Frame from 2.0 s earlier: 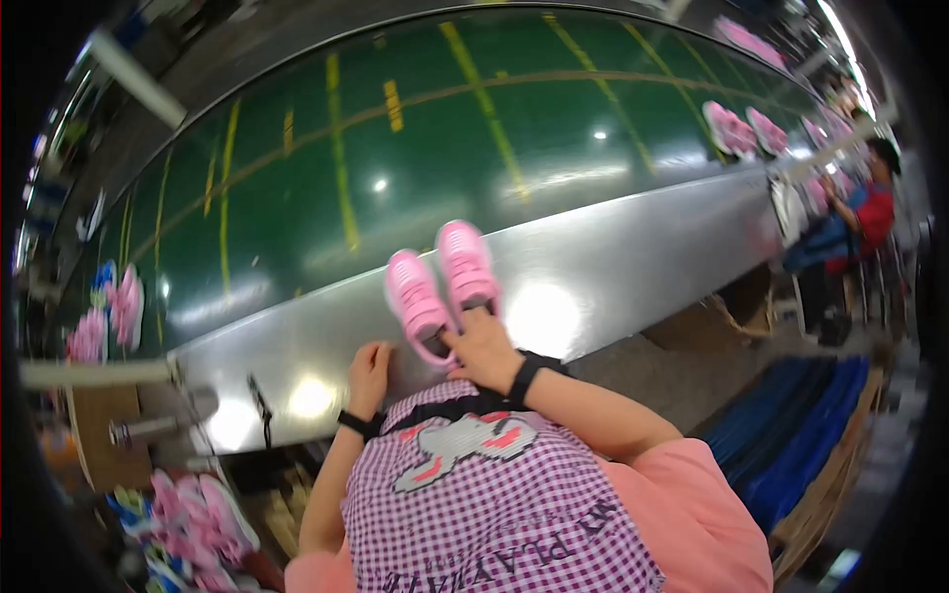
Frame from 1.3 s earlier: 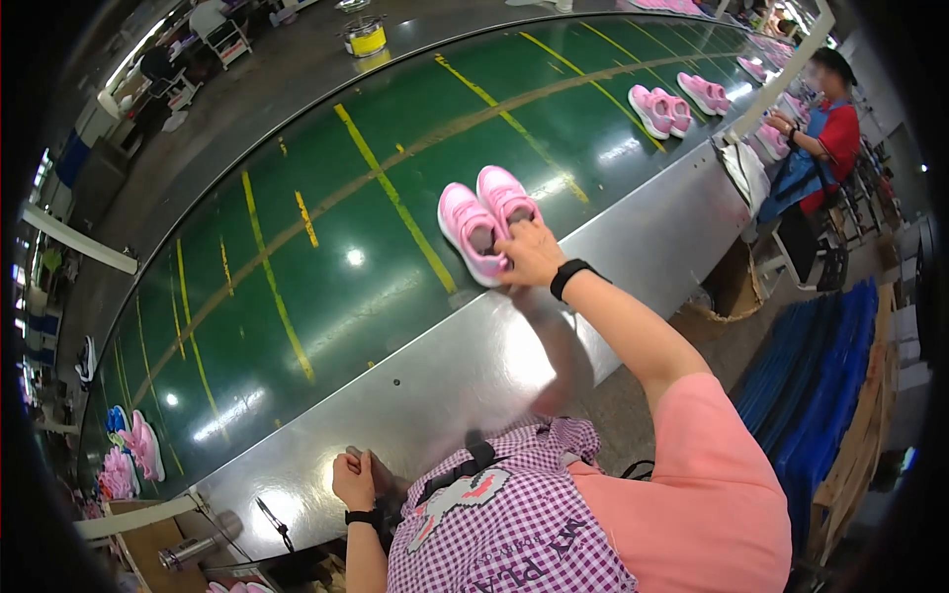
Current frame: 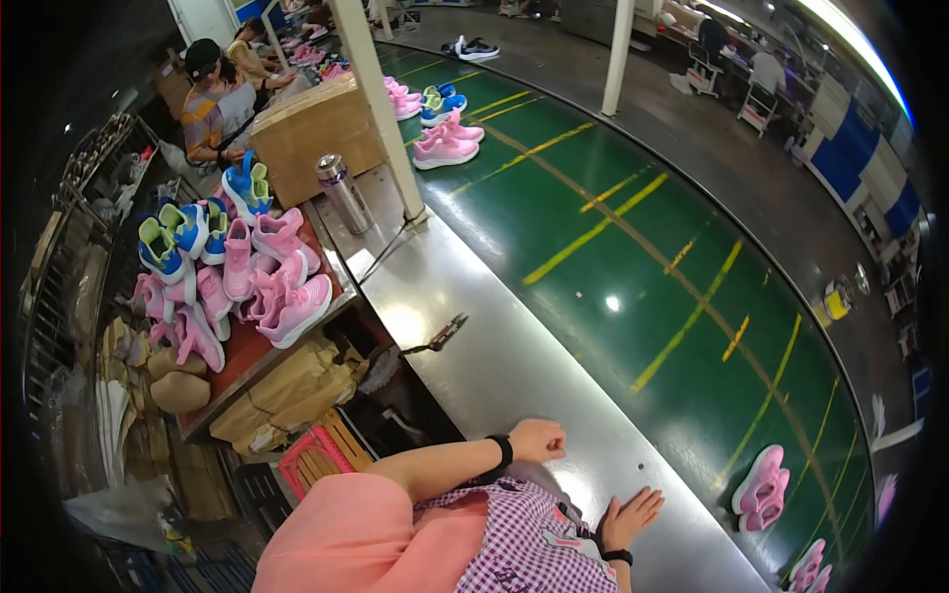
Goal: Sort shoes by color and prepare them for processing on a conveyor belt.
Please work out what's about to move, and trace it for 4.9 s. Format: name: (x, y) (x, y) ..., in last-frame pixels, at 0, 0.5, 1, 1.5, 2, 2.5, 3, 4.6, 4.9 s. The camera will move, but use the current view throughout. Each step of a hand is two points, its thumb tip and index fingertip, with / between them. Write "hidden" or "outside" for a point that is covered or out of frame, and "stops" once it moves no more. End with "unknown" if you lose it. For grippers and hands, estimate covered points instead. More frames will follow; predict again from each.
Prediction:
pink sneaker with strap: (445, 153) (445, 153) (445, 153) (442, 164) (447, 165) (448, 167) (517, 226) (595, 433) (608, 446)
pink sneaker with strap: (452, 133) (452, 133) (452, 133) (450, 141) (453, 139) (407, 154) (483, 205) (538, 365) (538, 365)
left hand: (562, 454)/(554, 447) (529, 322)/(532, 318) (457, 157)/(458, 147) (421, 151)/(420, 146) (427, 152)/(427, 149) (435, 167)/(442, 156) (500, 224)/(495, 217) (551, 479)/(562, 463) (603, 483)/(626, 485)
right hand: (613, 502)/(649, 490) (631, 498)/(660, 496) (590, 486)/(626, 499) (583, 488)/(617, 503) (577, 484)/(611, 500) (563, 471)/(600, 486) (557, 442)/(595, 463) (597, 469)/(612, 455) (592, 469)/(607, 454)

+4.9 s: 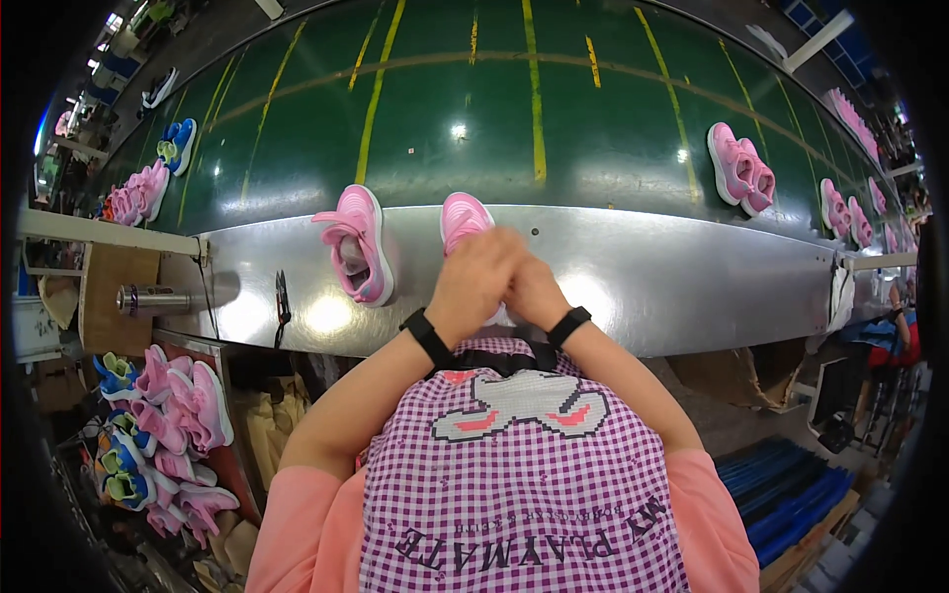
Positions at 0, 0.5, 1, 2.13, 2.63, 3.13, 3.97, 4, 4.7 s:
pink sneaker with strap: (472, 245) (470, 257) (473, 268) (472, 269) (473, 269) (469, 266) (500, 246) stops
pink sneaker with strap: (359, 246) (359, 246) (359, 246) (359, 246) (359, 246) (359, 246) (372, 266) (373, 267) (353, 268)
left hand: (507, 280)/(529, 261) (469, 262)/(467, 233) (472, 300)/(492, 278) (476, 302)/(484, 288) (476, 299)/(485, 282) (484, 299)/(495, 279) (409, 318)/(394, 301) (408, 316)/(393, 299) (373, 320)/(370, 303)
right hand: (494, 275)/(492, 249) (488, 279)/(492, 268) (503, 290)/(497, 267) (500, 264)/(506, 282) (492, 279)/(495, 293) (505, 284)/(508, 278) (495, 257)/(493, 235) (477, 262)/(474, 243) (349, 282)/(351, 273)

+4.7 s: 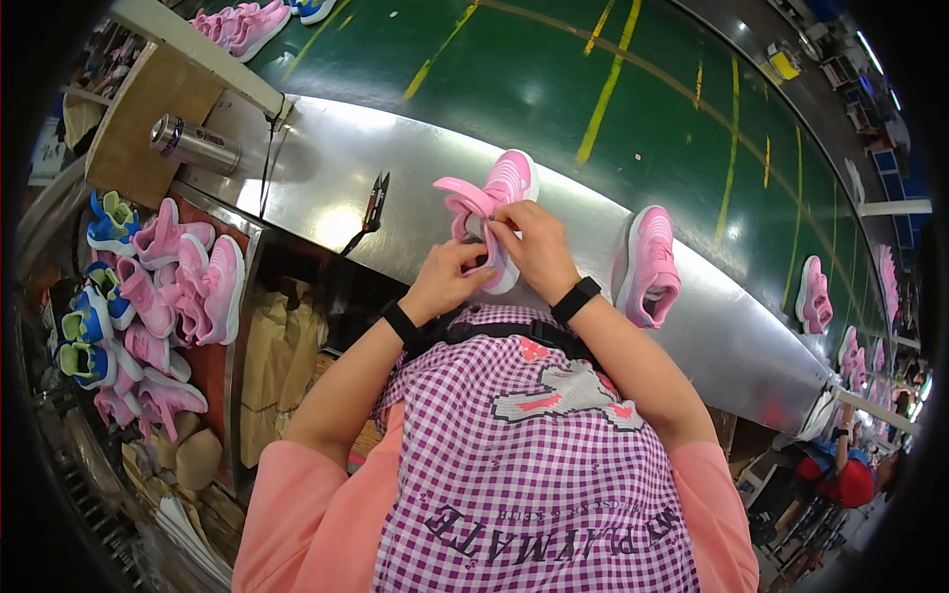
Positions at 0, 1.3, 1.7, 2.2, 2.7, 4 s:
left hand: (490, 274)/(490, 254) (495, 272)/(493, 254) (500, 271)/(494, 258) (491, 271)/(488, 258) (504, 274)/(499, 257) (501, 239)/(492, 215)
right hand: (494, 226)/(500, 218) (531, 219)/(530, 217) (504, 222)/(507, 216) (562, 197)/(549, 205) (579, 208)/(576, 213) (525, 238)/(533, 211)

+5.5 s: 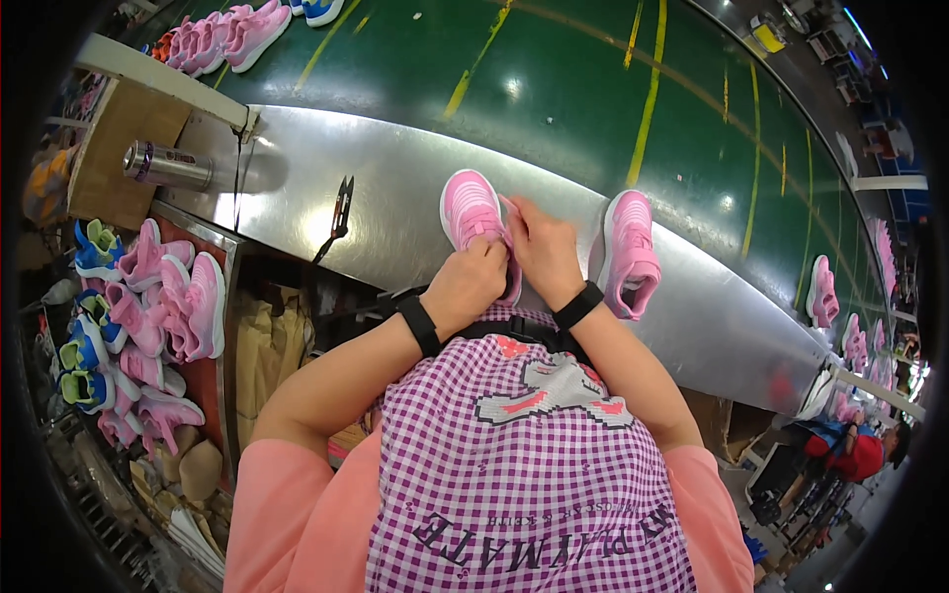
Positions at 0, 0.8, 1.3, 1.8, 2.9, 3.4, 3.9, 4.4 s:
pink sneaker with strap: (630, 255) (630, 255) (630, 255) (630, 255) (630, 255) (641, 250) (781, 291) (799, 272)
pink sneaker with strap: (479, 230) (486, 223) (514, 226) (522, 226) (559, 232) (572, 243) (742, 263) (771, 249)
left hand: (488, 272)/(495, 252) (482, 209)/(469, 226) (516, 233)/(504, 253) (522, 247)/(495, 272) (548, 270)/(555, 237) (535, 240)/(534, 212) (518, 278)/(505, 228) (515, 282)/(500, 230)
right hand: (512, 215)/(513, 206) (477, 292)/(497, 282) (508, 289)/(519, 290) (508, 284)/(521, 289) (555, 307)/(563, 284) (584, 317)/(602, 298) (752, 300)/(761, 295) (770, 273)/(793, 268)

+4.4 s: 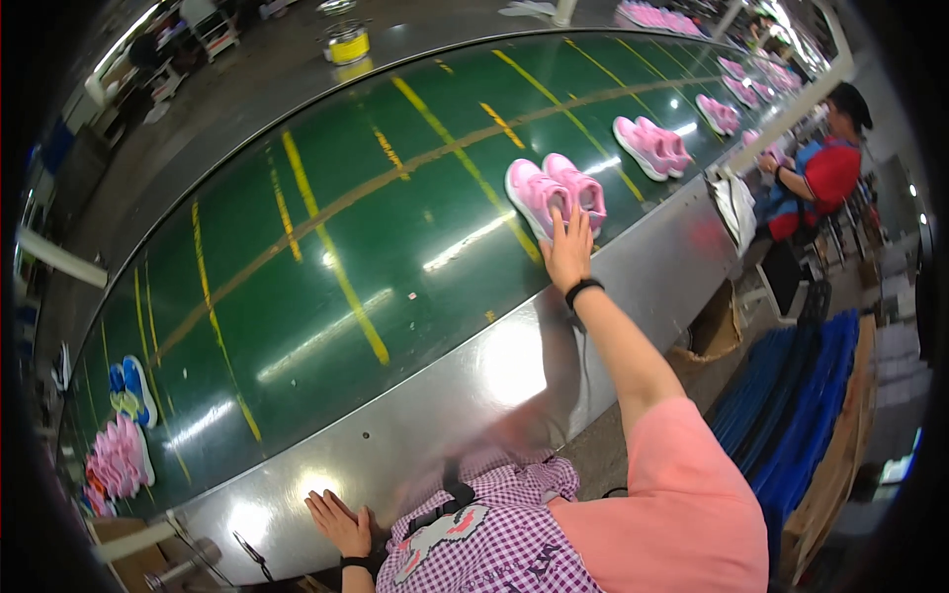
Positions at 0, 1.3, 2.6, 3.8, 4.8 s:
pink sneaker with strap: (574, 191) (607, 181) stops
pink sneaker with strap: (537, 202) (583, 192) stops
blue sneaker with green lining: (138, 391) (138, 391) (210, 404) (362, 460) (369, 462)
blue sneaker with green lining: (119, 388) (119, 388) (163, 447) (265, 510) (265, 510)
left hand: (363, 509)/(322, 492) (261, 468)/(245, 453) (208, 444)/(201, 438) (421, 523)/(402, 508) (385, 503)/(380, 491)
right hand: (544, 243)/(555, 209) (480, 438)/(493, 399) (423, 477)/(463, 425) (379, 496)/(360, 478) (403, 483)/(388, 454)

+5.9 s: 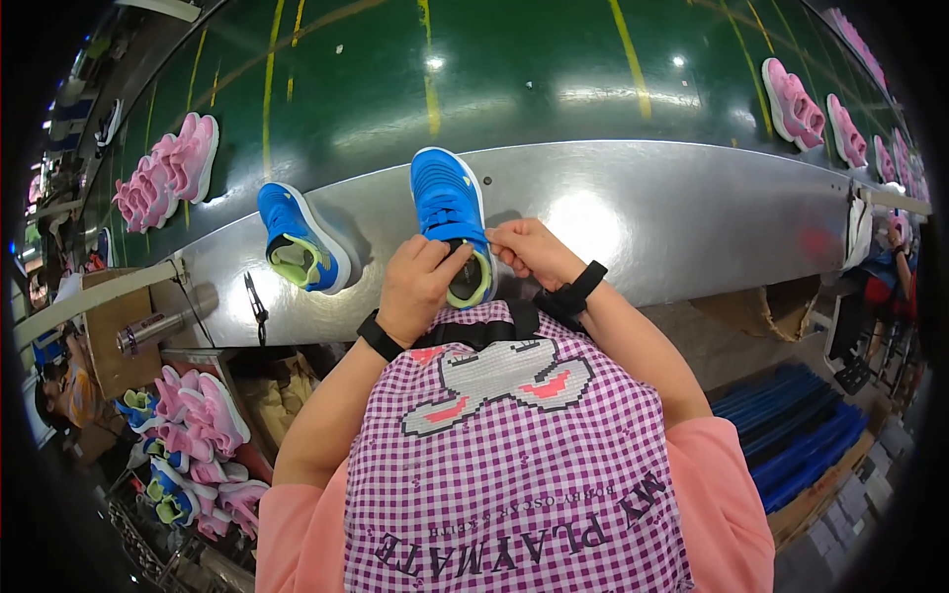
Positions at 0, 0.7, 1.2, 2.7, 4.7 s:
blue sneaker with green lining: (452, 222) (459, 221) (541, 182) (521, 191) (599, 163)
blue sneaker with green lining: (302, 239) (302, 239) (347, 234) (399, 222) (533, 189)
left hand: (451, 269)/(467, 249) (391, 274)/(379, 245) (398, 281)/(384, 263) (412, 236)/(405, 228) (152, 438)/(155, 502)
right hand: (488, 230)/(498, 251) (489, 255)/(488, 219) (586, 196)/(587, 164) (426, 282)/(442, 266) (542, 261)/(563, 228)

